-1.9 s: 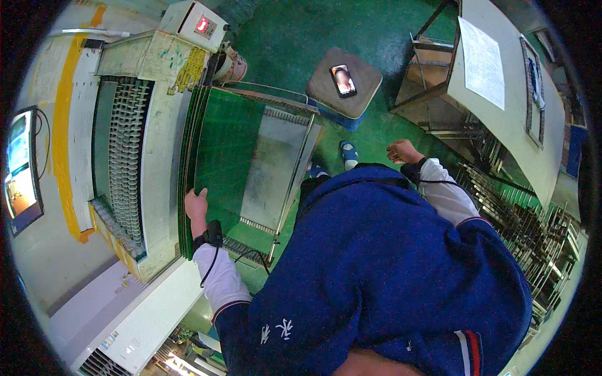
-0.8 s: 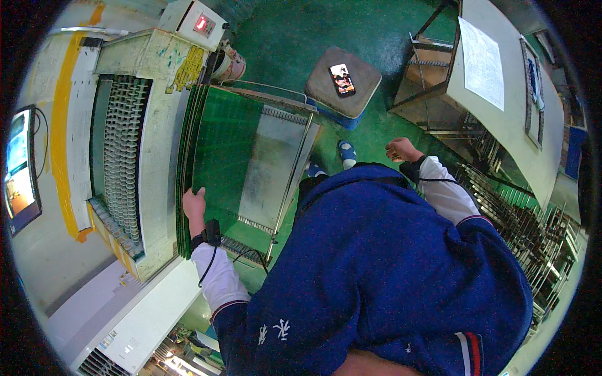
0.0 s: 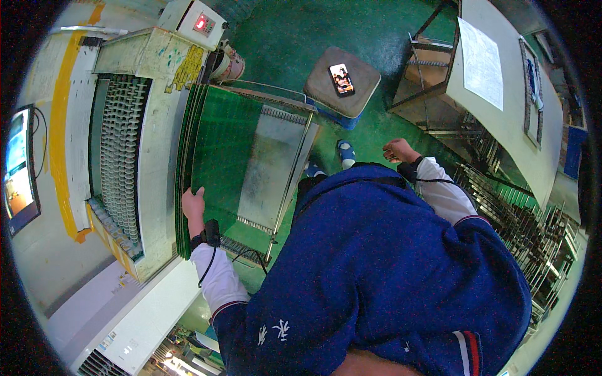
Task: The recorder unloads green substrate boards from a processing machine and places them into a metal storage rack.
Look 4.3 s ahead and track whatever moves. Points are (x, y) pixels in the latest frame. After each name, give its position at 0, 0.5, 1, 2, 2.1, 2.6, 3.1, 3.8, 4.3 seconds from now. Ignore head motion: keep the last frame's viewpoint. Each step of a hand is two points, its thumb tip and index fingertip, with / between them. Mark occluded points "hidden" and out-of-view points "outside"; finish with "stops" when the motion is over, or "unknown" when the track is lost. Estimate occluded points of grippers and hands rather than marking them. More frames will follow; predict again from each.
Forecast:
green substrate board: (226, 164) (226, 163) (225, 163) (128, 178) (100, 196) (113, 181) (115, 165) (111, 164) (113, 157)
left hand: (202, 190)/(196, 188) (202, 188)/(197, 187) (202, 188)/(196, 188) (114, 259)/(114, 251) (104, 285)/(105, 272) (129, 232)/(129, 223) (132, 190)/(135, 184) (132, 173)/(142, 164) (143, 167)/(132, 167)
right hand: (384, 147)/(386, 148) (383, 147)/(384, 148) (383, 148)/(383, 149) (361, 141)/(363, 141) (360, 143)/(360, 141) (363, 127)/(366, 129) (379, 134)/(378, 138) (382, 140)/(384, 142) (374, 132)/(374, 134)

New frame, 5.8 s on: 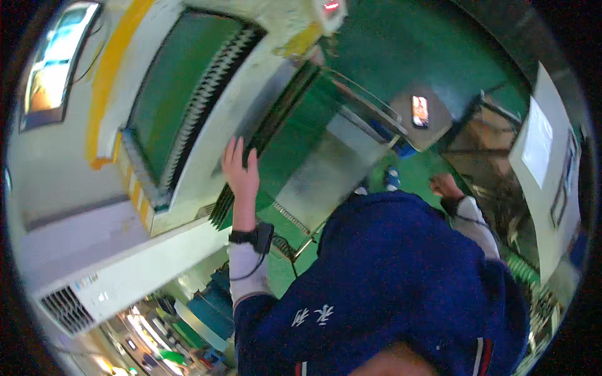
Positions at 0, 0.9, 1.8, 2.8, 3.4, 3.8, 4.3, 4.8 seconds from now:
green substrate board: (292, 146) (309, 147) (306, 147) (303, 147) (301, 146) (302, 146) (303, 145) (247, 131)
left hand: (253, 152)/(242, 141) (271, 173)/(264, 165) (269, 166)/(263, 164) (266, 164)/(259, 162) (267, 163)/(259, 160) (268, 164)/(260, 162) (270, 164)/(262, 161) (172, 185)/(168, 178)
right hand: (432, 182)/(434, 185) (432, 178)/(433, 181) (445, 181)/(445, 184) (443, 183)/(443, 185) (441, 183)/(441, 186) (441, 181)/(440, 183) (440, 183)/(441, 185) (432, 174)/(434, 177)

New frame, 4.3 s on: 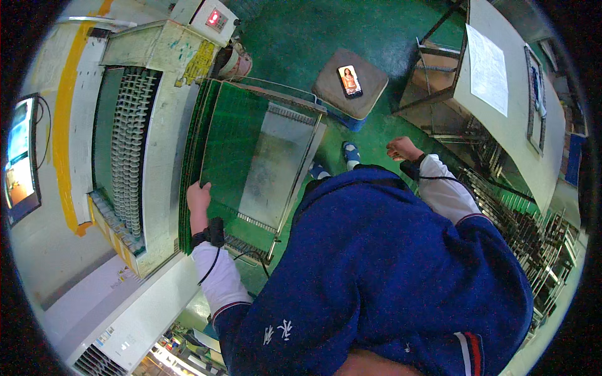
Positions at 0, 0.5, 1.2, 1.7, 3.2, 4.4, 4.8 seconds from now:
green substrate board: (232, 157) (166, 169) (129, 169) (130, 175) (137, 152) (130, 157) (126, 161)
left hand: (210, 184)/(204, 184) (126, 234)/(124, 228) (140, 222)/(142, 220) (149, 205)/(150, 200) (149, 188)/(151, 183) (147, 178)/(154, 174) (144, 177)/(154, 173)
right hand: (389, 146)/(391, 148) (378, 139)/(381, 142) (377, 134)/(378, 133) (382, 132)/(389, 133) (374, 143)/(375, 146) (380, 143)/(379, 145) (379, 139)/(381, 142)

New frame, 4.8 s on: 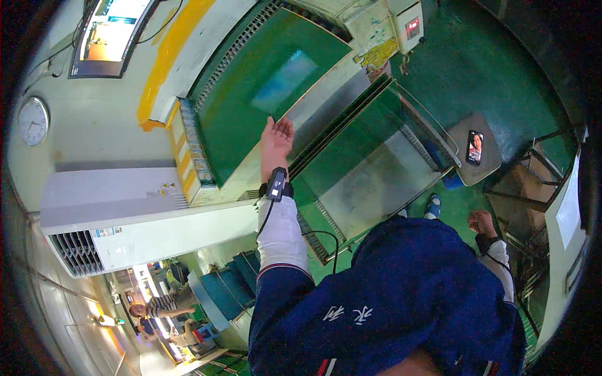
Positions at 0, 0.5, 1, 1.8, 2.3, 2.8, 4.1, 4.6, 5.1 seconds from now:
green substrate board: (263, 92) (261, 90) (315, 64) stops
left hand: (269, 118)/(280, 121) (268, 113)/(281, 121) (304, 143)/(304, 143) (337, 181)/(329, 160) (328, 169)/(322, 158) (320, 161)/(314, 155) stops

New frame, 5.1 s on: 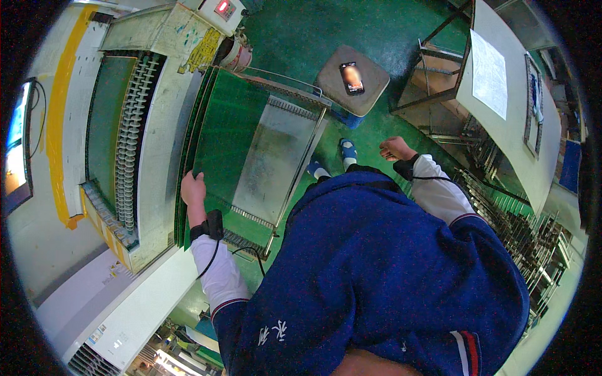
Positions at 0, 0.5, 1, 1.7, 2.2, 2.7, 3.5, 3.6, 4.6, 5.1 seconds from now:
green substrate board: (229, 148) (229, 148) (228, 148) (228, 148) (227, 148) (227, 148) (108, 178) (104, 185) (169, 155) (164, 164)
left hand: (201, 174)/(195, 172) (201, 175)/(195, 172) (200, 174)/(193, 172) (201, 174)/(194, 171) (200, 175)/(193, 174) (200, 174)/(193, 172) (98, 258)/(98, 250) (99, 264)/(99, 256) (168, 231)/(170, 222) (177, 225)/(178, 217)
right hand: (381, 145)/(382, 148) (379, 143)/(383, 148) (380, 146)/(386, 147) (380, 146)/(384, 147) (379, 145)/(387, 146) (380, 145)/(381, 147) (362, 138)/(365, 139) (362, 138)/(365, 139) (374, 135)/(379, 136) (384, 123)/(382, 130)

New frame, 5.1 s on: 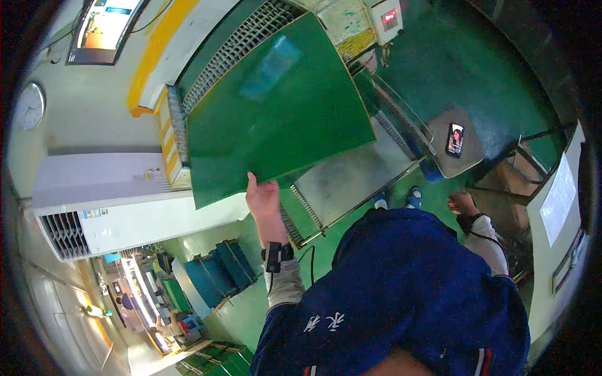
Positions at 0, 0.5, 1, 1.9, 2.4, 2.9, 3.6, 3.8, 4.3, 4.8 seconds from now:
green substrate board: (277, 118) (257, 94) (244, 80) (240, 75) (242, 63) stops
green substrate board: hidden (320, 130) (320, 130) (320, 130) (320, 130) (334, 140) stops
left hand: (250, 175)/(254, 169) (242, 135)/(247, 131) (243, 111)/(255, 108) (242, 98)/(260, 97) (284, 127)/(286, 128) (298, 144)/(294, 135) stops
right hand: (458, 194)/(454, 199) (453, 199)/(453, 201) (452, 209)/(453, 214) (449, 205)/(452, 210) (446, 210)/(448, 213) (444, 207)/(445, 211) (449, 219)/(453, 225) (450, 218)/(453, 224) (450, 214)/(450, 217) (449, 215)/(448, 216)

